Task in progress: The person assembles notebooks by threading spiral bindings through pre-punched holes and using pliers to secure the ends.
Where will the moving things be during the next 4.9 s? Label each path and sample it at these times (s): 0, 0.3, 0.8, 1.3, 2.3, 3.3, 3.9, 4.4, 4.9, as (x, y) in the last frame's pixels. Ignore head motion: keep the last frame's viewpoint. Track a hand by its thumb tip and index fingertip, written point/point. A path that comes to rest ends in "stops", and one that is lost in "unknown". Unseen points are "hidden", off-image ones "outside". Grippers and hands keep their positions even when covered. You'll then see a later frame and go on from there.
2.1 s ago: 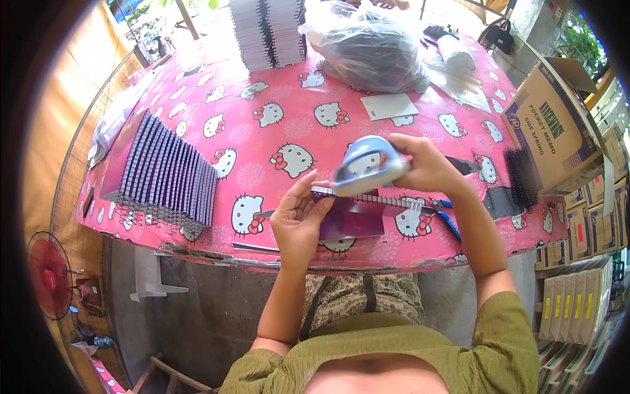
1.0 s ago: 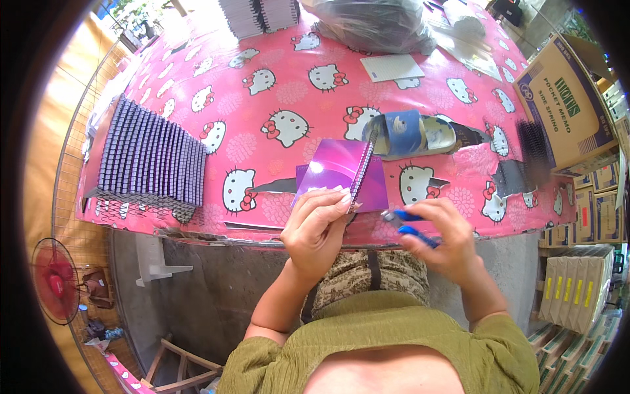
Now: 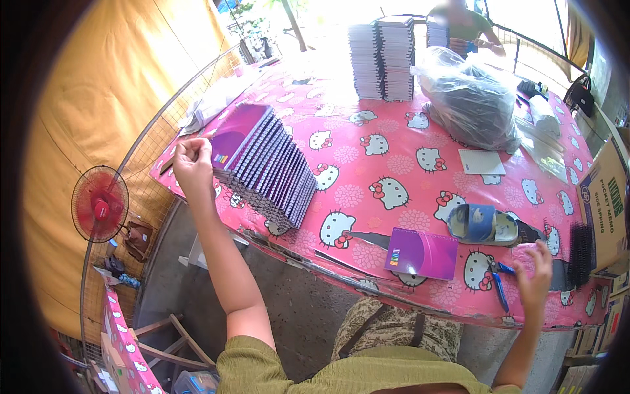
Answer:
blue slide sandal: (482, 226) (482, 226) (482, 226) (482, 226) (482, 226) (482, 226) (482, 226) (481, 225) (473, 245)
purple notebook: (421, 253) (421, 253) (421, 253) (434, 254) (425, 252) (422, 256) (424, 258) (423, 262) (428, 257)
black spiral coil: hidden hidden hidden (483, 248) (476, 268) (462, 261) (468, 266) (470, 273) (464, 267)
left hand: (205, 141)/(200, 140) (207, 144)/(203, 137) (436, 231)/(442, 207) (435, 240)/(440, 234) (442, 261)/(443, 250) (433, 260)/(434, 256) (433, 262)/(435, 257) (440, 265)/(437, 250) (440, 267)/(438, 252)
right hand: (514, 266)/(529, 252) (542, 245)/(552, 241) (523, 245)/(529, 229) (484, 253)/(488, 242) (462, 265)/(463, 258) (455, 262)/(464, 258) (454, 264)/(461, 262) (495, 247)/(505, 226) (481, 256)/(485, 232)

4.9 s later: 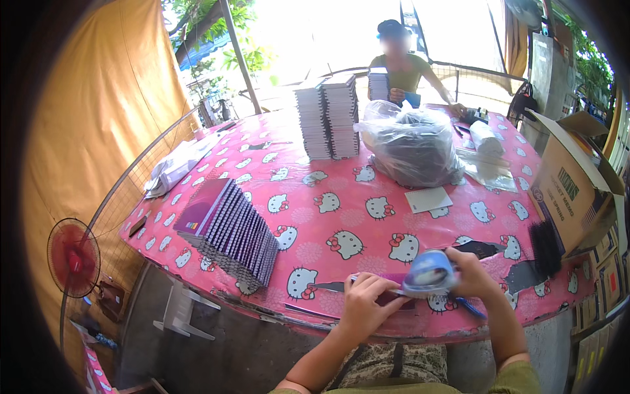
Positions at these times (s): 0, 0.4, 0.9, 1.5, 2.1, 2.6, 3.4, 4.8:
blue slide sandal: (430, 274) (452, 264) (403, 259) (456, 252) stops
blue-handled pliers: (469, 306) (469, 306) (469, 306) (469, 306) (419, 315) (449, 304) hidden (463, 300)
purple notebook: (390, 294) (388, 288) (386, 286) (384, 268) (387, 281) (391, 277) (203, 213) (202, 202)
black spiral coil: (423, 294) (418, 291) (405, 288) (390, 266) (404, 282) (398, 279) (222, 217) (215, 209)
left hand: (401, 299)/(396, 287) (396, 290)/(384, 262) (373, 284)/(360, 260) (364, 270)/(359, 261) (395, 304)/(394, 297) (387, 299)/(380, 291) (147, 229)/(170, 213) (202, 361)/(178, 349)
right hand: (440, 282)/(438, 260) (438, 270)/(437, 254) (422, 259)/(418, 246) (478, 265)/(484, 242) (415, 327)/(427, 303) (442, 316)/(450, 299) (221, 176)/(227, 171) (478, 215)/(481, 204)

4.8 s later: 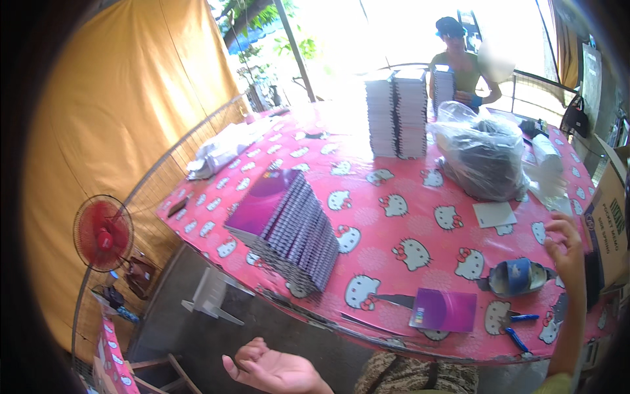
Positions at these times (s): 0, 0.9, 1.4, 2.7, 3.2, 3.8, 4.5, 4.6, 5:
purple notebook: (444, 310) (433, 305) (447, 292) (435, 304) (438, 296) stops
left hand: (246, 370)/(219, 354) (452, 289)/(450, 280) (460, 289)/(463, 284) (470, 309)/(473, 301) (473, 303)/(475, 296) stops
right hand: (547, 240)/(551, 229) (575, 272)/(580, 272) (581, 268)/(582, 262) (497, 310)/(500, 295) (493, 309)/(500, 299) (498, 306)/(499, 300) (485, 304)/(494, 296) (486, 303)/(495, 295) (485, 302)/(493, 300)

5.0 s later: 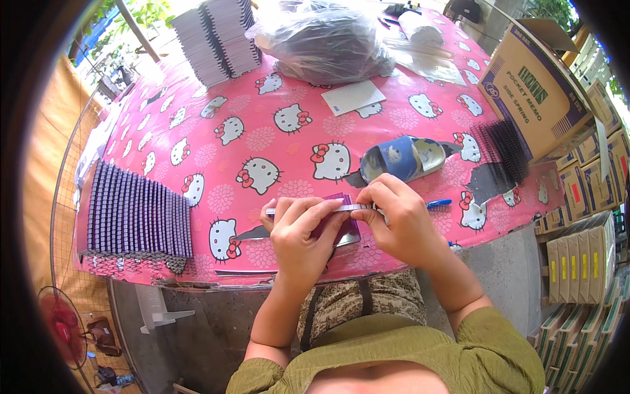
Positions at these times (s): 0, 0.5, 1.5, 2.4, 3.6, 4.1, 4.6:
blue slide sandal: (403, 160) (404, 156) (334, 176) (405, 161) stops
blue-handled pliers: (436, 206) (436, 206) (436, 206) (415, 222) (413, 217) stops
purple notebook: (318, 211) (323, 212) (313, 214) (315, 209) (91, 204) (86, 207) (86, 207)
purple notebook: (345, 231) (345, 231) (345, 231) (345, 231) (345, 231) (345, 231) (315, 216)
black spiral coil: (394, 207) (403, 217) (344, 207) (339, 208) (101, 202) hidden hidden
left hand: (340, 215)/(336, 201) (342, 217)/(331, 199) (296, 212)/(277, 189) (333, 241)/(328, 239) (71, 232)/(71, 236) (104, 225)/(96, 203) (319, 193)/(317, 187)
right hand: (358, 208)/(368, 204) (426, 168)/(428, 145) (361, 180)/(342, 155) (418, 233)/(423, 203) (447, 172)/(456, 150) (493, 133)/(497, 132) (429, 172)/(429, 161)

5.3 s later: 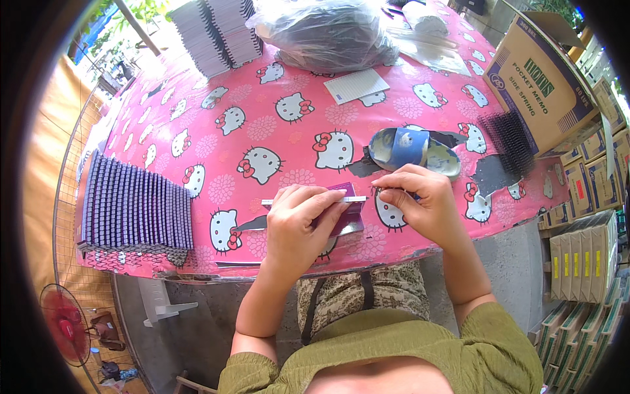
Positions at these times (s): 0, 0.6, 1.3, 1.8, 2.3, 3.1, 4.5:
blue slide sandal: (414, 153) (414, 153) (414, 153) (456, 148) (408, 152) (440, 119) (441, 133)
purple notebook: (317, 204) (315, 202) (319, 205) (322, 204) (329, 203) (334, 195) (321, 198)
black spiral coil: (386, 193) (376, 199) (378, 202) (399, 207) (358, 196) (341, 188) (333, 193)
left hand: (342, 205)/(337, 196) (340, 208)/(338, 195) (341, 210)/(332, 196) (340, 207)/(328, 186) (324, 204)/(305, 179) (303, 202)/(289, 187) (330, 218)/(321, 217)
right hand: (381, 197)/(379, 186) (365, 206)/(366, 188) (380, 189)/(384, 171) (422, 161)/(427, 138) (381, 174)/(380, 146) (463, 137)/(465, 115) (393, 204)/(391, 161)

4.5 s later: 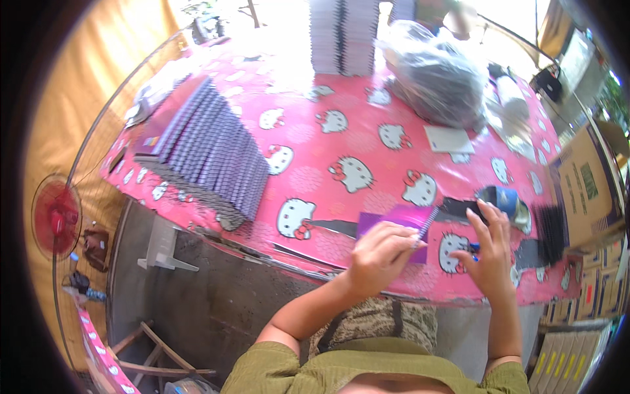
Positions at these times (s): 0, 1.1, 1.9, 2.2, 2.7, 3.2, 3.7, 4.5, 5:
purple notebook: (406, 225) (165, 115) hidden hidden hidden hidden hidden hidden hidden
purple notebook: (372, 225) (372, 225) (373, 225) (378, 227) (385, 243) (408, 246) (397, 235) (392, 236) (391, 244)
black spiral coil: hidden hidden (548, 211) (522, 217) (425, 233) (426, 237) (426, 244) (423, 244) (426, 255)
left hand: (413, 244)/(412, 240) (86, 242)/(77, 215) (377, 210)/(376, 206) (382, 208)/(383, 203) (390, 231)/(395, 224) (415, 244)/(414, 239) (407, 241)/(405, 234) (403, 245)/(393, 248) (393, 252)/(406, 226)
right hand: (457, 251)/(470, 216) (333, 84)/(344, 46) (533, 209)/(536, 206) (503, 202)/(505, 200) (424, 235)/(430, 230) (422, 238)/(425, 233) (420, 250)/(430, 242) (418, 247)/(430, 245) (485, 232)/(510, 206)

